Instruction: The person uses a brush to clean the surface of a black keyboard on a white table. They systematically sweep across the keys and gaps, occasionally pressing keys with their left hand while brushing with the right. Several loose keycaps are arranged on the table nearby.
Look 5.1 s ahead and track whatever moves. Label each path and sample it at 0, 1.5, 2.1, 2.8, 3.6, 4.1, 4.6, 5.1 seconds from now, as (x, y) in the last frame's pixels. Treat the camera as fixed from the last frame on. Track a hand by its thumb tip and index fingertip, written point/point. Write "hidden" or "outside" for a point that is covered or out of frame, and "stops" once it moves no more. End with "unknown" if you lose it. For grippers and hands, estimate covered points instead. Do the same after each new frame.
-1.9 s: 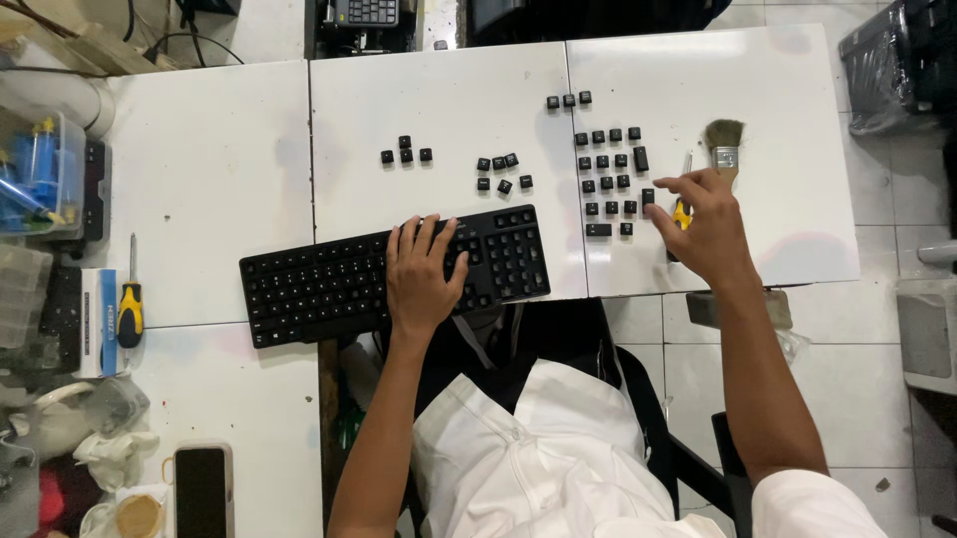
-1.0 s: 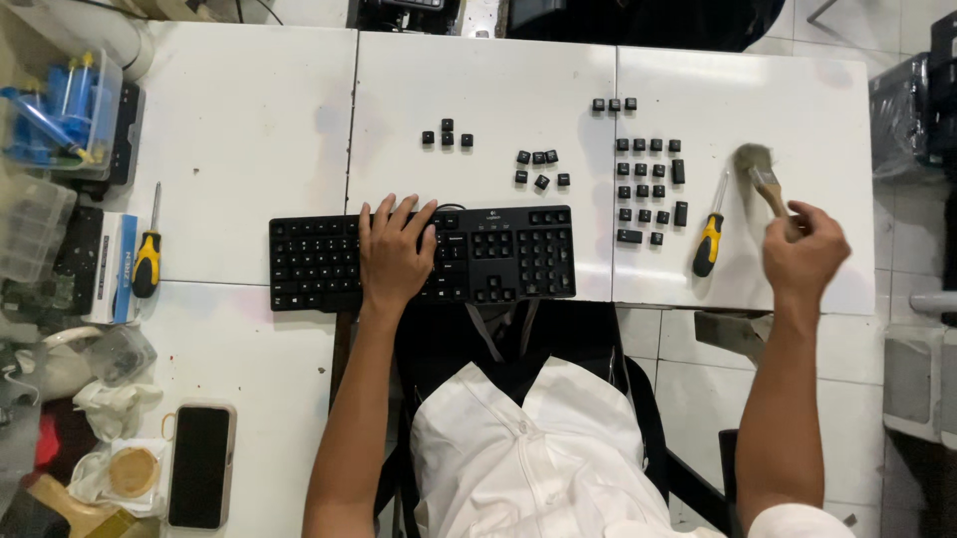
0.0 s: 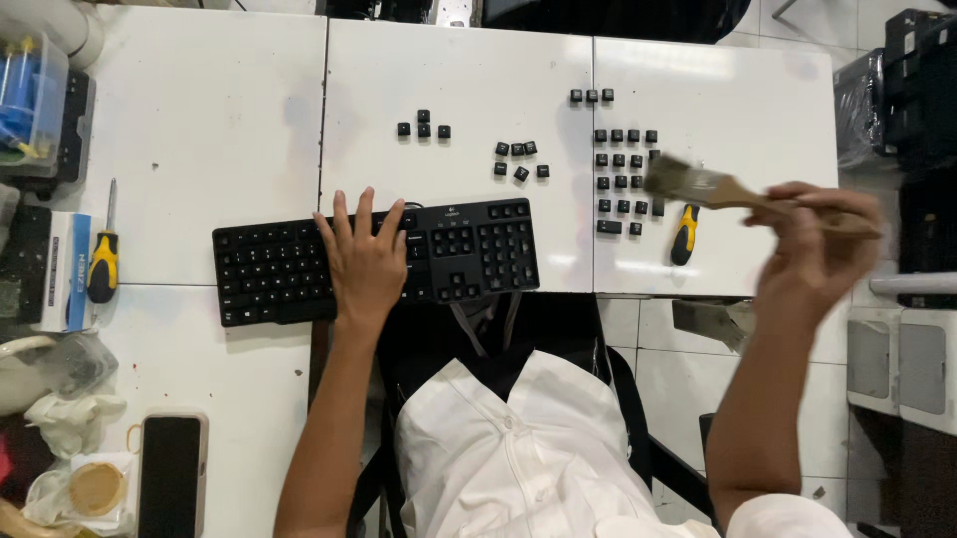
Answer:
narrow wooden-handled paintbrush: (760, 202) (504, 226) (474, 231) (457, 233) (463, 241) (459, 254) (445, 241) (419, 229)
right hand: (792, 205)/(814, 202) (490, 204)/(498, 230) (458, 206)/(471, 229) (444, 215)/(454, 233) (458, 228)/(464, 242) (449, 244)/(472, 251) (419, 227)/(448, 248) (422, 228)/(435, 234)

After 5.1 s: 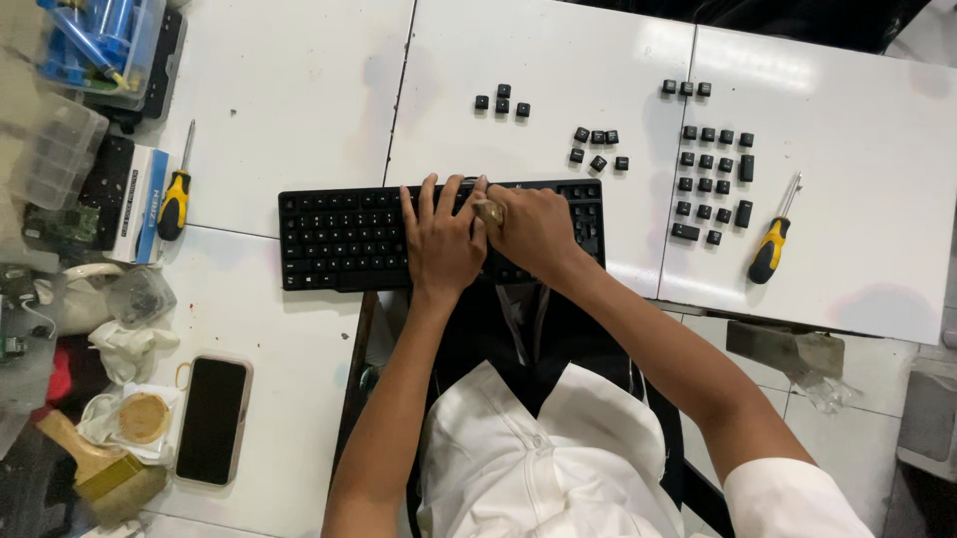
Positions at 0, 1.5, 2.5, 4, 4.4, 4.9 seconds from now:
narrow wooden-handled paintbrush: (487, 209) (573, 236) (535, 288) (561, 245) (573, 253) (602, 254)
right hand: (487, 209)/(501, 217) (548, 197)/(550, 242) (497, 265)/(520, 301) (539, 213)/(552, 264) (550, 231)/(568, 276) (584, 230)/(600, 277)

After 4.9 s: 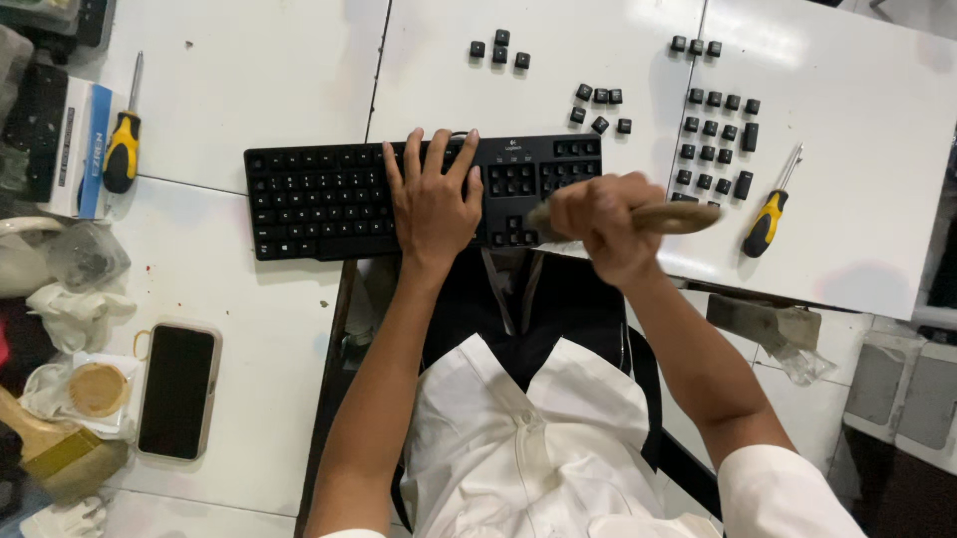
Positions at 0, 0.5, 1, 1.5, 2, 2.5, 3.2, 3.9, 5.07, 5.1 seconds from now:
narrow wooden-handled paintbrush: (613, 220) (571, 220) (555, 231) (583, 241) (532, 240) (577, 252) (571, 178) (584, 188) (632, 198) (627, 203)
left hand: (473, 170)/(477, 136) (474, 167)/(477, 134) (470, 167)/(473, 134) (472, 167)/(475, 137) (467, 175)/(464, 141) (502, 207)/(471, 144) (523, 230)/(512, 164) (523, 231)/(512, 165) stops
right hand: (596, 193)/(608, 245) (557, 188)/(568, 235) (565, 198)/(545, 236) (590, 208)/(577, 255) (515, 219)/(508, 241) (560, 222)/(558, 257) (556, 154)/(546, 154) (566, 176)/(559, 162) (600, 182)/(596, 180) (596, 186)/(594, 184)

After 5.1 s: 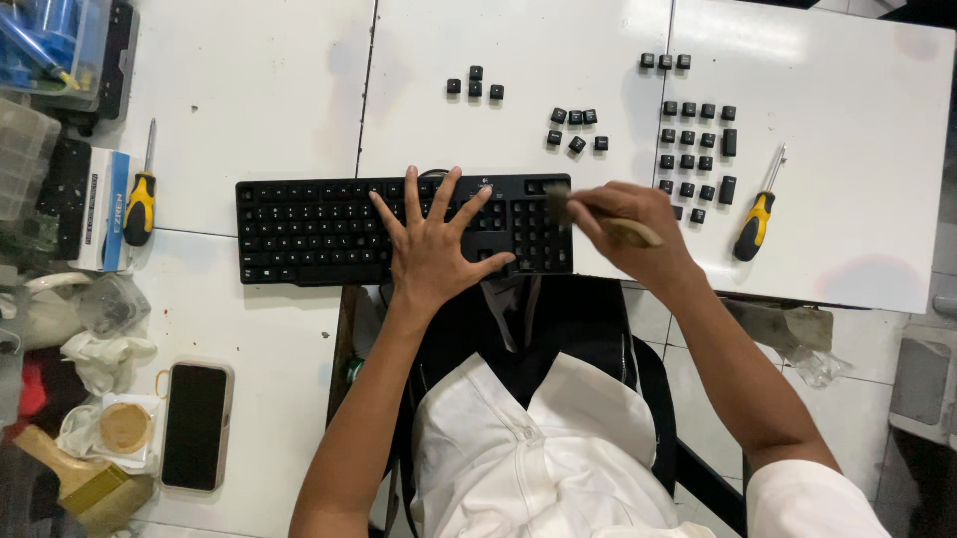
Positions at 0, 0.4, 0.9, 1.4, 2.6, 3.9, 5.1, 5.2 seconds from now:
narrow wooden-handled paintbrush: (598, 220) (588, 253) (593, 202) (600, 180) (579, 225) (546, 256) (584, 233) (582, 257)
left hand: (510, 259)/(489, 191) (511, 259)/(488, 191) (512, 258)/(489, 191) (509, 258)/(488, 191) (509, 259)/(488, 194) (503, 246)/(490, 197) (501, 236)/(487, 192) (501, 237)/(488, 193)
right hand: (567, 206)/(565, 204) (567, 247)/(570, 263) (567, 178)/(570, 196) (577, 152)/(579, 173) (547, 217)/(553, 239) (524, 249)/(535, 275) (561, 216)/(563, 243) (553, 238)/(566, 270)

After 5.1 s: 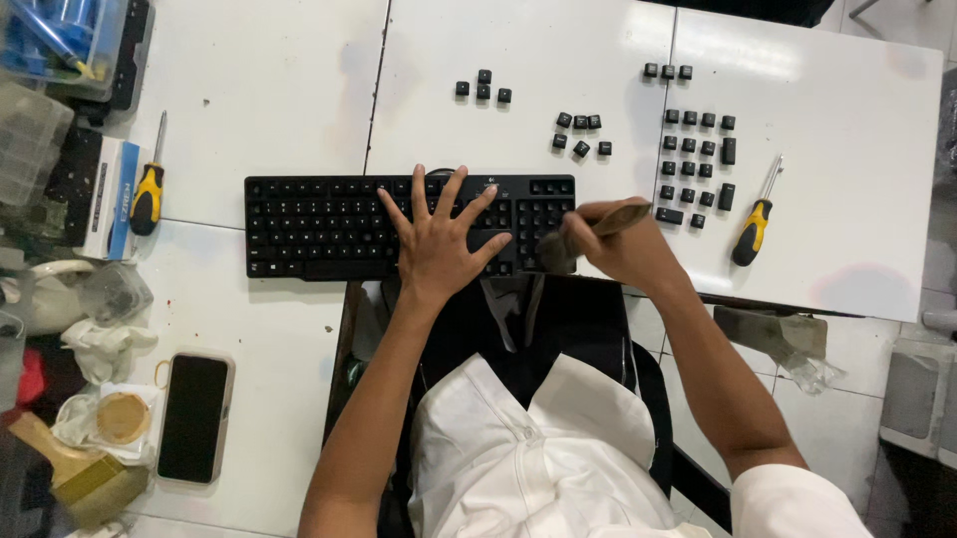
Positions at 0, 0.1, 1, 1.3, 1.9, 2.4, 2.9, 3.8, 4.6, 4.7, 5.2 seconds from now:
narrow wooden-handled paintbrush: (589, 233) (587, 257) (570, 220) (566, 238) (558, 229) (544, 233) (572, 199) (654, 206) (581, 193) (593, 190) (583, 186)
right hand: (568, 216)/(568, 243) (560, 237)/(571, 269) (546, 211)/(557, 225) (546, 237)/(552, 250) (530, 227)/(538, 232) (519, 229)/(527, 232) (553, 181)/(566, 198) (625, 202)/(629, 181) (562, 203)/(553, 189) (580, 202)/(571, 188) (567, 201)/(564, 193)

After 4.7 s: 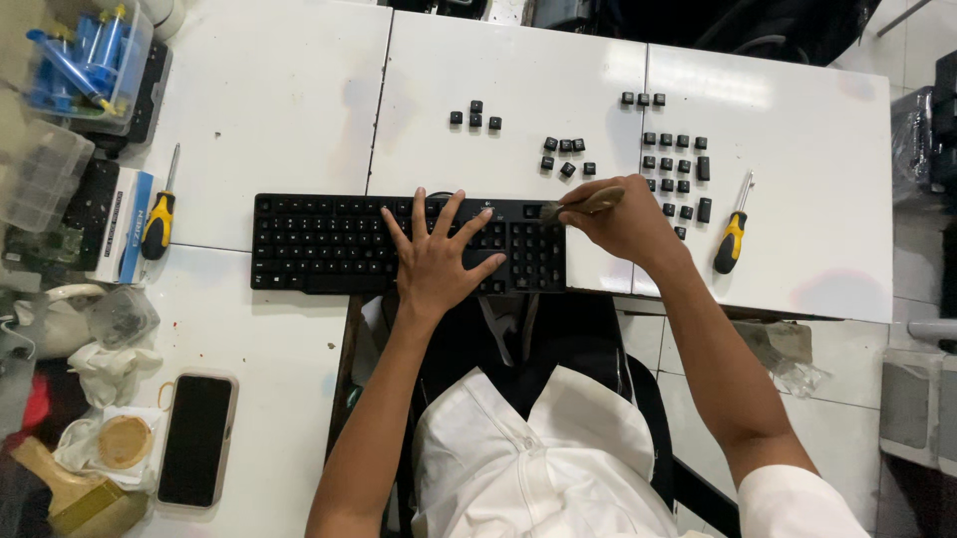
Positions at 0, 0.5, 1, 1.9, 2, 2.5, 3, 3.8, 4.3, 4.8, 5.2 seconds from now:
narrow wooden-handled paintbrush: (579, 206) (569, 203) (542, 202) (550, 193) (565, 189) (576, 192) (582, 192) (591, 238) (591, 227) (605, 211) (567, 258)
right hand: (567, 218)/(559, 205) (556, 217)/(552, 210) (523, 214)/(516, 203) (526, 206)/(523, 193) (545, 195)/(541, 184) (558, 204)/(554, 192) (564, 205)/(557, 192) (561, 237)/(577, 247) (564, 219)/(576, 235) (578, 191)/(584, 211) (543, 263)/(558, 276)

